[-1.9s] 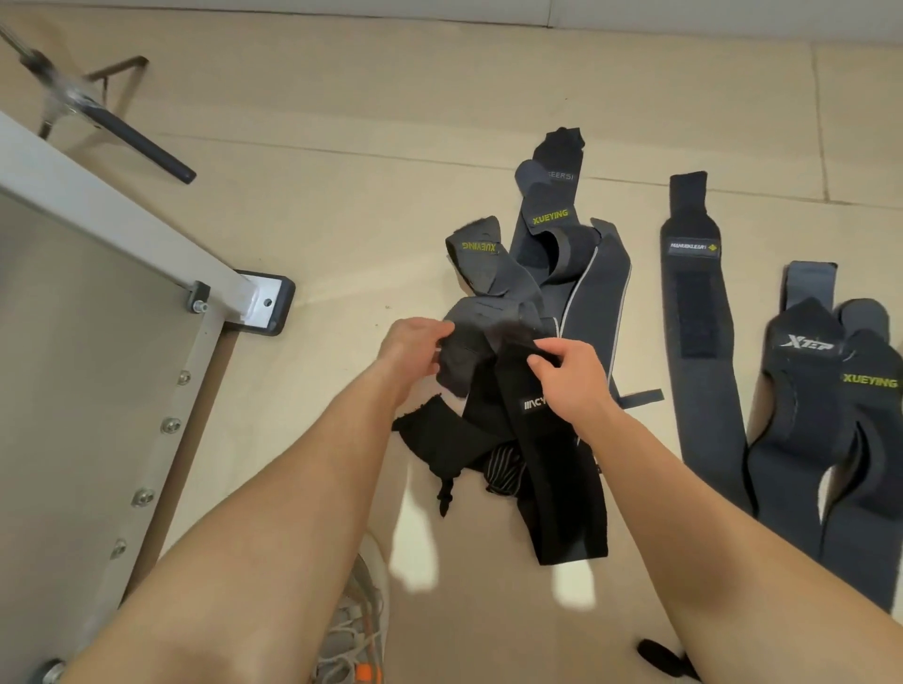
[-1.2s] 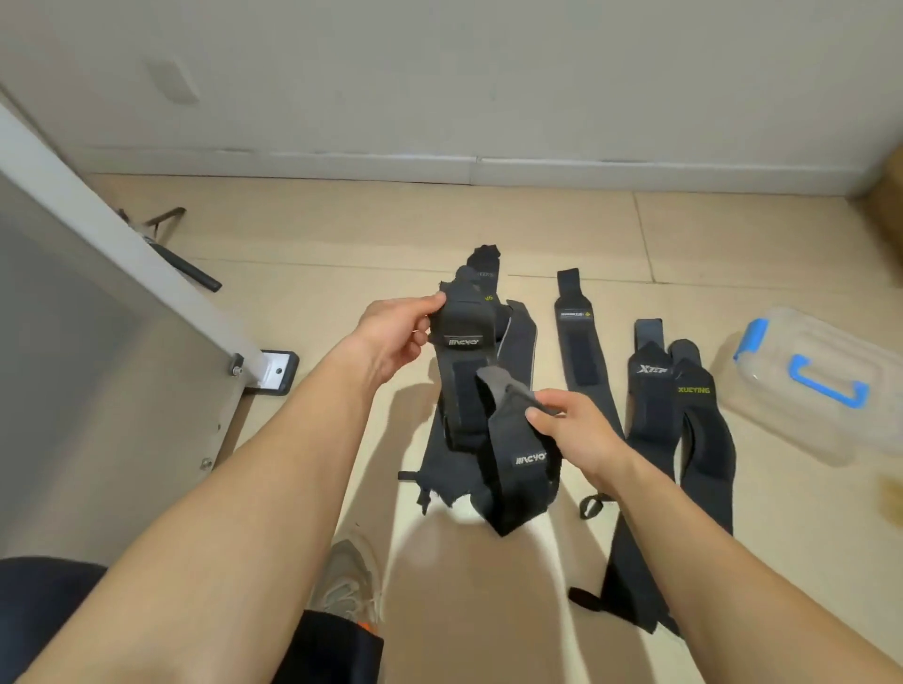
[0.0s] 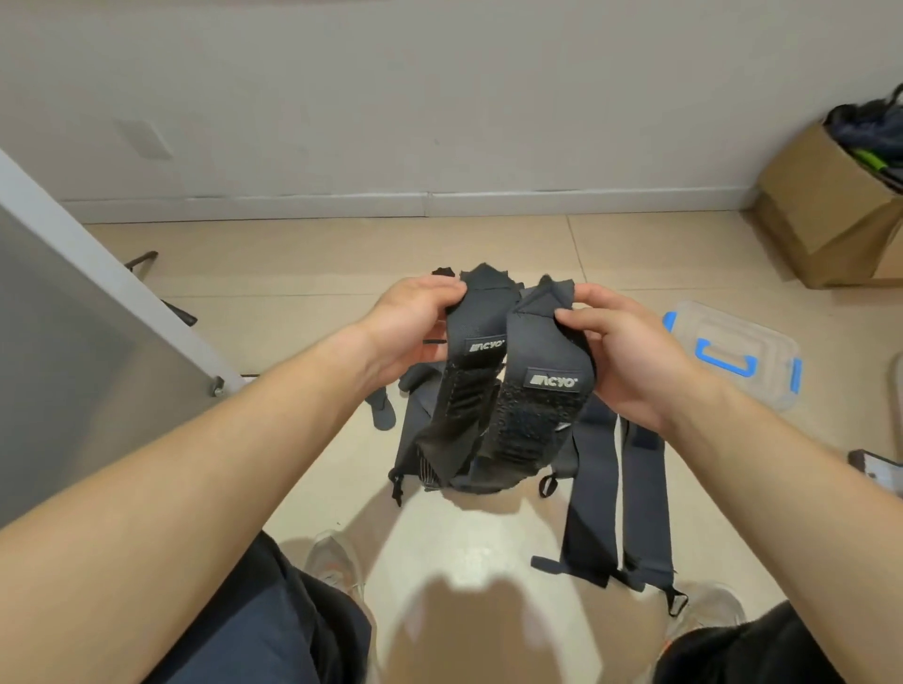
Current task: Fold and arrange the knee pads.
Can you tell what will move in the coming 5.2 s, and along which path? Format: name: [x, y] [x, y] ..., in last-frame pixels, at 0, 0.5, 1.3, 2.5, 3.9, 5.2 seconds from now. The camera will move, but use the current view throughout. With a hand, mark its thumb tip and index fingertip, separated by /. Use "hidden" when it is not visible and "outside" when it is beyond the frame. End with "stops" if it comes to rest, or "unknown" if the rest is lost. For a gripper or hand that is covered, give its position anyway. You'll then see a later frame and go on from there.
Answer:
black INCYO wrap: [463, 388] [471, 415] [500, 424] [501, 424] [452, 428] [477, 380]
black INCYO wrap: [533, 416] [536, 400] [543, 404] [538, 414] [475, 382] [490, 338]
white-edged black wrap with striped end: [435, 472] [436, 460] [455, 457] [458, 452] [547, 592] [524, 437]
left hand: [462, 292]/[480, 295] [501, 307]/[516, 287] [524, 319]/[552, 305] [547, 336]/[555, 314] [350, 195]/[352, 210] [534, 351]/[506, 336]
right hand: [551, 319]/[540, 297] [549, 310]/[537, 257] [562, 292]/[571, 290] [558, 293]/[572, 276] [511, 489]/[507, 471] [561, 368]/[512, 362]

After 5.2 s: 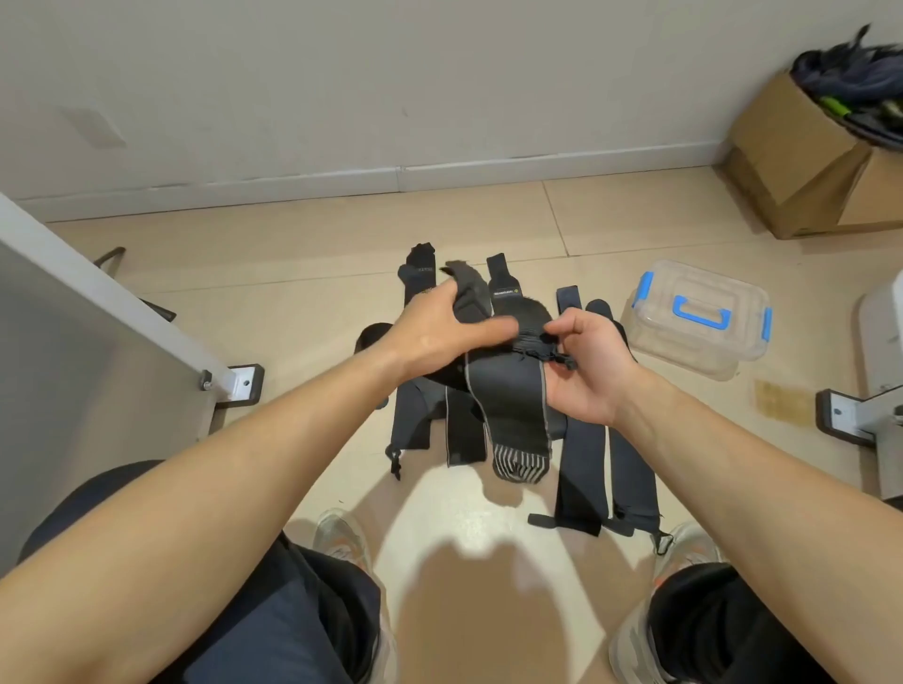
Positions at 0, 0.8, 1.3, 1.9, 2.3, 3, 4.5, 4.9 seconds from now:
black INCYO wrap: [463, 353] [436, 425] [393, 438] [356, 363] [409, 364] [527, 397] [523, 396] [540, 395]
black INCYO wrap: [473, 310] [454, 411] [422, 444] [381, 356] [413, 351] [536, 382] [532, 390] [546, 390]
white-edged black wrap with striped end: [511, 402] [550, 405] [548, 371] [460, 372] [388, 356] stops
gray wrap with white and yellow label: [504, 289] [504, 289] [504, 289] [504, 289] [504, 289] hidden [447, 365] [445, 366]
left hand: [516, 320]/[488, 308] [435, 400]/[440, 393] [430, 392]/[416, 370] [393, 290]/[395, 283] [419, 226]/[430, 244] [496, 230]/[512, 256] [482, 381]/[478, 383] [527, 376]/[546, 402]
right hand: [543, 334]/[496, 332] [559, 355]/[533, 337] [556, 329]/[550, 321] [443, 325]/[440, 336] [480, 409]/[469, 415] [539, 298]/[528, 287] [541, 344]/[533, 338] [568, 311]/[565, 306]

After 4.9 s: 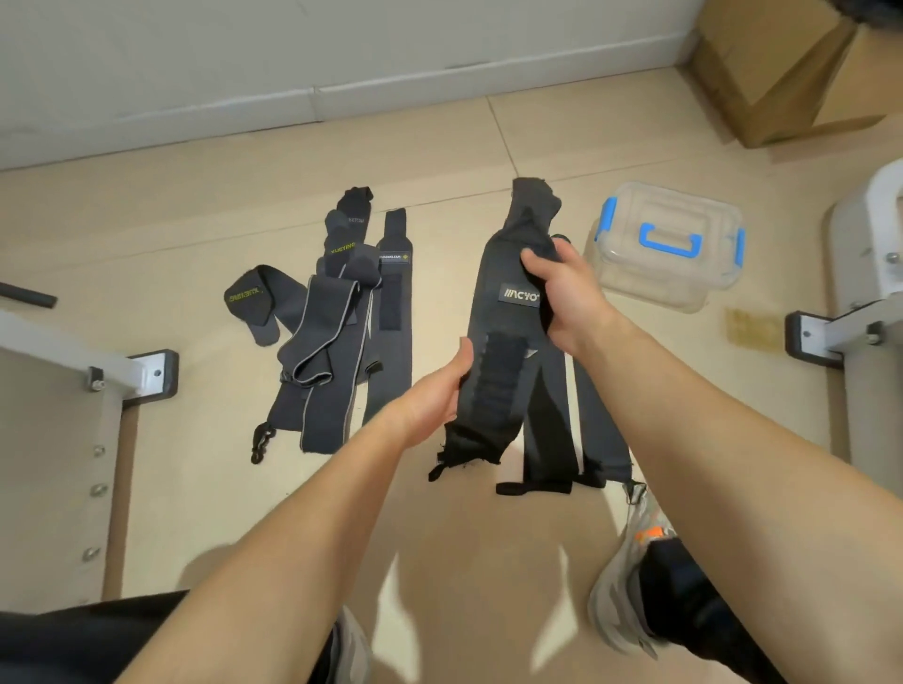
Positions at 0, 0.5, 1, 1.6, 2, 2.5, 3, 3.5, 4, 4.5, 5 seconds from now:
black INCYO wrap: [494, 360] [489, 346] [484, 335] [484, 340] [474, 346] stops
black INCYO wrap: [501, 353] [494, 339] [483, 323] [482, 327] [462, 325] stops
white-edged black wrap with striped end: [319, 327] [319, 327] [319, 327] [319, 327] [319, 327] [319, 327] [319, 327] [326, 330] [345, 335] [355, 357] [389, 377]
gray wrap with white and yellow label: [391, 324] [391, 324] [391, 324] [391, 324] [391, 324] [391, 324] [386, 335] [403, 331] [396, 288] stops
left hand: [476, 340]/[503, 366] [477, 456]/[475, 458] [480, 438]/[477, 419] [464, 431]/[462, 428] [423, 412]/[426, 406] [360, 383]/[341, 361] [366, 400]/[355, 374] [322, 369]/[270, 347] [343, 351]/[338, 342] [332, 336]/[351, 318] [332, 366]/[371, 383]
right hand: [519, 255]/[515, 249] [519, 214]/[515, 209] [495, 239]/[489, 233] [474, 347]/[478, 324] [460, 375]/[461, 356] [391, 368]/[416, 359] [409, 365]/[413, 378] [399, 356]/[398, 351] [349, 358]/[338, 342] [364, 332]/[371, 340] [393, 320]/[365, 304]

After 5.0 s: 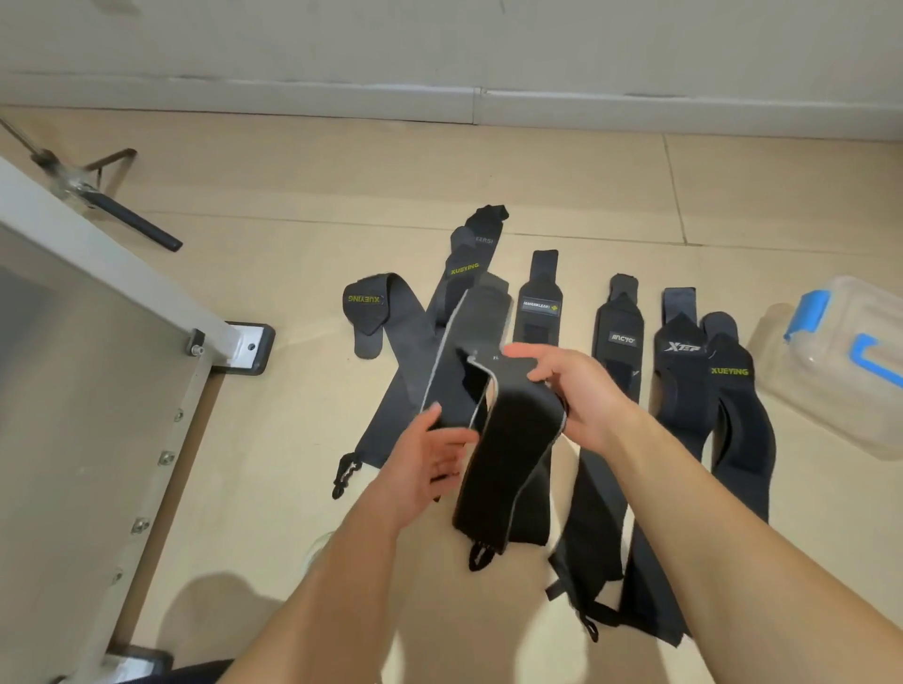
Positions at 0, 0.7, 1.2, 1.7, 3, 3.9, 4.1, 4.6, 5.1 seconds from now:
white-edged black wrap with striped end: [508, 444] [533, 443] [540, 427] [547, 424] [838, 602] [877, 451] [822, 475] [851, 455] [850, 474]
white-edged black wrap with striped end: [459, 367] [469, 369] [475, 377] [475, 387] outside [866, 366] outside outside outside
left hand: [442, 408]/[479, 439] [461, 374]/[468, 369] [499, 304]/[477, 283] [494, 330]/[488, 332] outside [769, 168]/[814, 214] [895, 235]/[902, 295] outside outside
right hand: [536, 381]/[505, 351] [547, 392]/[529, 386] [571, 363]/[556, 368] [583, 361]/[567, 362] outside outside outside outside outside

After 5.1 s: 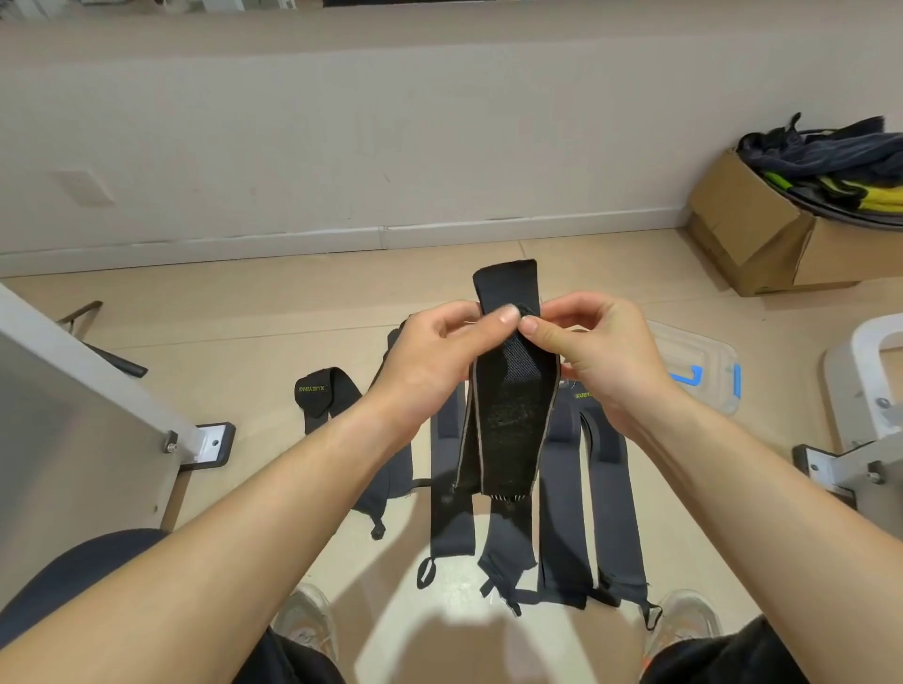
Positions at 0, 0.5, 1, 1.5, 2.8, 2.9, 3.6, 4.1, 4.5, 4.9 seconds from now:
white-edged black wrap with striped end: [512, 395] [497, 394] [498, 391] [520, 411] [476, 454] [481, 455] [475, 440] [477, 433] [469, 453] [470, 467]
white-edged black wrap with striped end: [477, 409] [487, 398] [492, 395] [515, 415] [472, 458] [477, 458] [472, 443] [474, 436] [468, 457] [469, 471]
gray wrap with white and yellow label: [450, 472] [450, 472] [450, 472] [450, 472] [438, 435] [440, 436] [409, 439] [403, 455] stops
left hand: [513, 313]/[511, 342] [498, 321]/[490, 306] [489, 410]/[493, 391] [495, 521]/[487, 524] [450, 472]/[451, 476] [449, 477]/[453, 479] [427, 444]/[431, 439] [463, 459]/[461, 476] [452, 506]/[451, 489] [454, 509]/[439, 483]
right hand: [517, 322]/[529, 317] [509, 308]/[504, 323] [496, 309]/[490, 306] [533, 307]/[531, 306] [469, 394]/[464, 391] [472, 397]/[470, 393] [469, 369]/[464, 367] [478, 348]/[476, 348] [471, 363]/[471, 364] [461, 384]/[468, 365]

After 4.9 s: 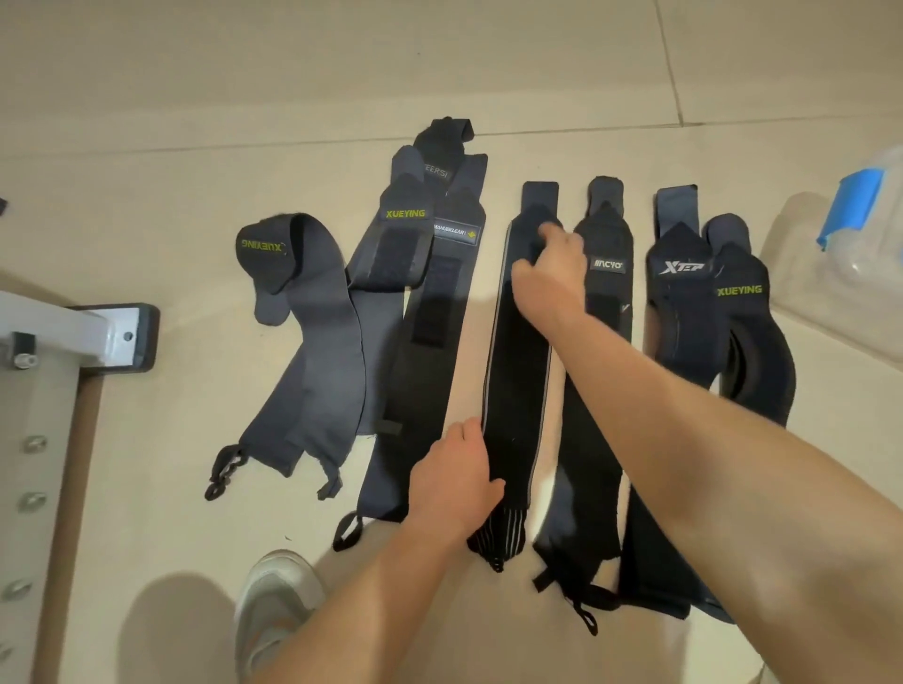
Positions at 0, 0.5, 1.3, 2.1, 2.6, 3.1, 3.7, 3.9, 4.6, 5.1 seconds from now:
white-edged black wrap with striped end: [516, 374] [505, 423] stops
white-edged black wrap with striped end: [514, 378] [502, 428] stops
gray XUEYING wrap: [327, 336] [327, 336] [280, 305] [303, 350] [274, 338] [9, 428] hidden hidden hidden hidden
gray XUEYING wrap: [395, 258] [395, 258] [376, 255] [386, 281] [433, 276] [440, 430] hidden hidden hidden hidden
dark wrap with faded gray logo: [282, 420] [282, 420] [351, 307] [355, 281] [345, 315] [345, 315] [345, 315] [345, 315] [345, 315] hidden
left hand: [501, 469]/[479, 423] [296, 327]/[300, 333] [229, 236]/[229, 235] [332, 259]/[310, 283] [279, 242]/[281, 228] outside/[8, 198] unknown
right hand: [527, 264]/[541, 229] [422, 302]/[427, 264] [395, 206]/[395, 200] [403, 229]/[399, 227] [460, 238]/[439, 207] [395, 118]/[349, 112] unknown

